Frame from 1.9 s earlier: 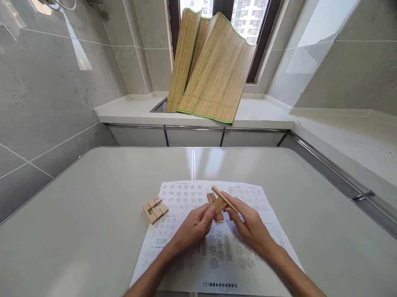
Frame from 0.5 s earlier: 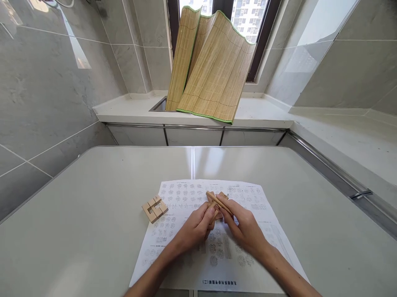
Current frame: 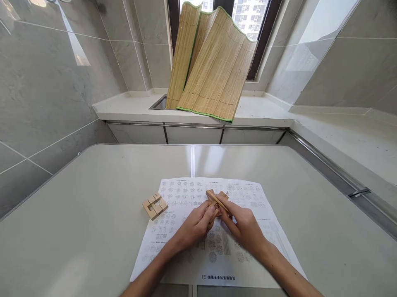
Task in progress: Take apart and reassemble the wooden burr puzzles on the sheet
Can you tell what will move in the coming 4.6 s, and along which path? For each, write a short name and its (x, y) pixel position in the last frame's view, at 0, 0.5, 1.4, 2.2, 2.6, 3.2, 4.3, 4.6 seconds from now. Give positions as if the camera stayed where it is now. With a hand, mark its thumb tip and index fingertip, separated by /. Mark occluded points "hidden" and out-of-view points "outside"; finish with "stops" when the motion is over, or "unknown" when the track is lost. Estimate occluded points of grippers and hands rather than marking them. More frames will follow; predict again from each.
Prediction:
flat slotted wooden puzzle piece: (216, 205) (212, 205) (202, 190) (209, 202) (209, 203) (217, 205) (245, 179) (251, 182)
flat slotted wooden puzzle piece: (218, 202) (215, 198) (202, 186) (209, 193) (208, 193) (219, 200) (246, 179) (249, 178)
flat slotted wooden puzzle piece: (221, 200) (221, 200) (225, 200) (227, 200) (226, 198) (217, 197) (244, 179) (252, 182)
left hand: (217, 206)/(213, 219) (213, 202)/(211, 212) (198, 191)/(206, 197) (210, 200)/(209, 212) (210, 199)/(205, 215) (216, 207)/(220, 219) (206, 195)/(206, 210) (183, 195)/(180, 204)
right hand: (222, 211)/(214, 194) (223, 209)/(219, 192) (225, 201)/(223, 201) (229, 204)/(214, 192) (228, 203)/(215, 195) (225, 203)/(220, 204) (245, 184)/(246, 188) (251, 183)/(253, 186)

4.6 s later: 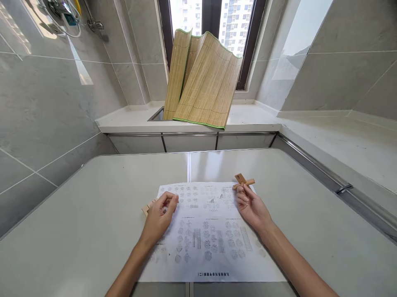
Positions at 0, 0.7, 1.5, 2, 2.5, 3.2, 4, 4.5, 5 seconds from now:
pale notched wooden block: (146, 210) (160, 216) (199, 214) (204, 208) (205, 209) (204, 217) (210, 216) (207, 213) (208, 213)
pale notched wooden block: (154, 202) (170, 209) (212, 213) (213, 204) (209, 209) (208, 210) (206, 211) (204, 208) (204, 208)
pale notched wooden block: (151, 205) (165, 212) (206, 215) stops
left hand: (179, 198)/(177, 207) (175, 215)/(167, 199) (205, 227)/(201, 204) (211, 225)/(203, 199) (207, 224)/(204, 204) (214, 231)/(209, 209) (218, 232)/(211, 208) (215, 227)/(207, 205) (216, 229)/(207, 205)
right hand: (242, 185)/(244, 187) (227, 195)/(227, 196) (212, 227)/(208, 202) (211, 221)/(215, 198) (205, 223)/(215, 210) (205, 218)/(213, 211) (213, 205)/(220, 216) (214, 204)/(214, 211) (212, 205)/(214, 214)

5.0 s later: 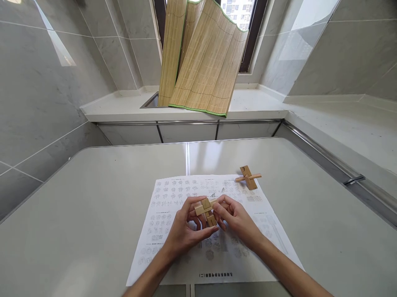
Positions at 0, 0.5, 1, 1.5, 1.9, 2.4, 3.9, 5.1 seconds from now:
pale notched wooden block: (208, 212) (200, 202) (197, 199) (199, 204) (203, 210) (202, 207) (231, 178) (231, 178)
pale notched wooden block: (204, 208) (197, 197) (193, 195) (198, 198) (200, 207) (197, 202) (232, 179) (232, 179)
pale notched wooden block: (206, 217) (206, 217) (208, 212) (211, 206) (209, 209) (206, 204) (230, 180) (230, 180)
left hand: (218, 229)/(208, 203) (209, 215)/(197, 194) (205, 209)/(192, 191) (206, 217)/(198, 192) (206, 223)/(205, 198) (209, 223)/(203, 194) (197, 204)/(199, 200) (197, 203)/(199, 201)
right hand: (213, 203)/(215, 212) (217, 196)/(215, 198) (208, 215)/(207, 211) (214, 209)/(209, 204) (213, 212)/(206, 207) (214, 208)/(210, 207) (216, 196)/(220, 204) (214, 206)/(218, 216)

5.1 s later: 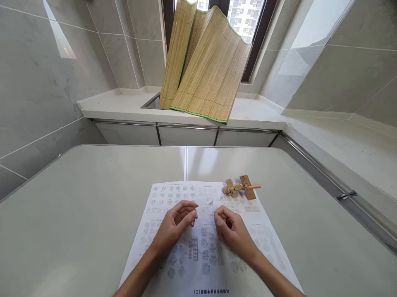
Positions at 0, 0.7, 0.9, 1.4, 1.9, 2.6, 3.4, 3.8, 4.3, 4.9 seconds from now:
flat slotted wooden puzzle piece: (249, 187) (249, 187) (249, 187) (249, 187) (249, 187) (249, 187) (211, 211) (208, 213) (201, 212) (205, 203)
flat slotted wooden puzzle piece: (247, 187) (247, 187) (247, 187) (247, 187) (247, 187) (247, 187) (210, 208) (207, 209) (210, 214) (211, 207)
flat slotted wooden puzzle piece: (246, 187) (246, 187) (246, 187) (246, 187) (246, 187) (246, 187) (210, 215) (209, 216) (207, 209) (214, 204)
left hand: (198, 212)/(198, 210) (195, 209)/(196, 208) (195, 208)/(196, 208) (199, 212)/(199, 211) (201, 206)/(200, 209) (202, 204)/(200, 209) (214, 234)/(210, 195) (217, 232)/(212, 199) (218, 234)/(206, 195) (215, 225)/(209, 202)
right hand: (214, 216)/(218, 226) (212, 216)/(218, 225) (212, 213)/(221, 225) (213, 209)/(224, 222) (227, 197)/(236, 214) (252, 183)/(246, 194) (208, 223)/(215, 238) (206, 227)/(214, 239) (219, 208)/(225, 229) (220, 207)/(222, 226)

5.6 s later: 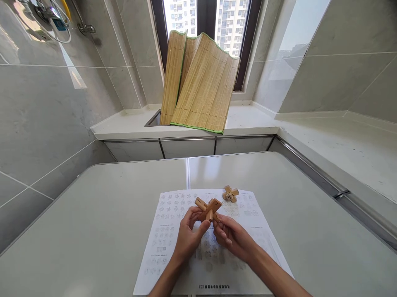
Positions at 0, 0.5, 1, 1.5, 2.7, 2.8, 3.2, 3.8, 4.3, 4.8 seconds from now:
flat slotted wooden puzzle piece: (205, 208) (211, 203) (213, 207) (208, 216) (210, 217) (209, 217) (211, 219) (199, 207) (204, 217) (209, 220)
flat slotted wooden puzzle piece: (212, 210) (213, 208) (218, 209) (213, 218) (218, 219) (217, 220) (220, 222) (215, 220) (216, 226) (216, 230)
flat slotted wooden puzzle piece: (211, 210) (210, 215) (182, 201) (168, 203) (164, 206) stops
left hand: (210, 220)/(206, 213) (207, 216)/(207, 215) (182, 203)/(183, 198) (167, 203)/(170, 201) (200, 210)/(205, 215) (199, 209)/(203, 214) (201, 210)/(205, 215) (196, 208)/(196, 210) (202, 216)/(201, 219) (206, 221)/(203, 224)
right hand: (217, 215)/(216, 227) (219, 212)/(220, 224) (221, 211)/(213, 216) (220, 216)/(214, 210) (220, 216)/(214, 208) (219, 217)/(213, 208) (220, 220)/(215, 209) (215, 216)/(216, 207) (217, 214)/(218, 214) (221, 217)/(220, 214)

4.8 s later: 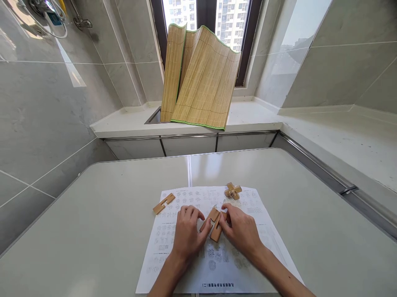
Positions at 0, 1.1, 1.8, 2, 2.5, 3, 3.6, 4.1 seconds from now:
flat slotted wooden puzzle piece: (211, 217) (207, 209) (177, 201) (177, 201) (176, 198) (171, 203) stops
flat slotted wooden puzzle piece: (218, 227) (209, 218) (184, 205) (182, 205) (181, 202) (178, 205) stops
flat slotted wooden puzzle piece: (164, 204) (164, 204) (164, 204) (169, 199) (170, 195) (165, 199) stops
left hand: (208, 218)/(205, 222) (208, 220)/(209, 209) (184, 205)/(172, 196) (182, 205)/(167, 196) (181, 204)/(175, 195) (202, 212)/(201, 204) (212, 225)/(213, 231) (216, 228)/(216, 234)
right hand: (223, 214)/(222, 211) (219, 212)/(221, 211) (221, 213)/(221, 212) (221, 213)/(221, 212) (221, 213)/(220, 211) (221, 213)/(220, 212) (232, 201)/(233, 190) (235, 196)/(232, 200)

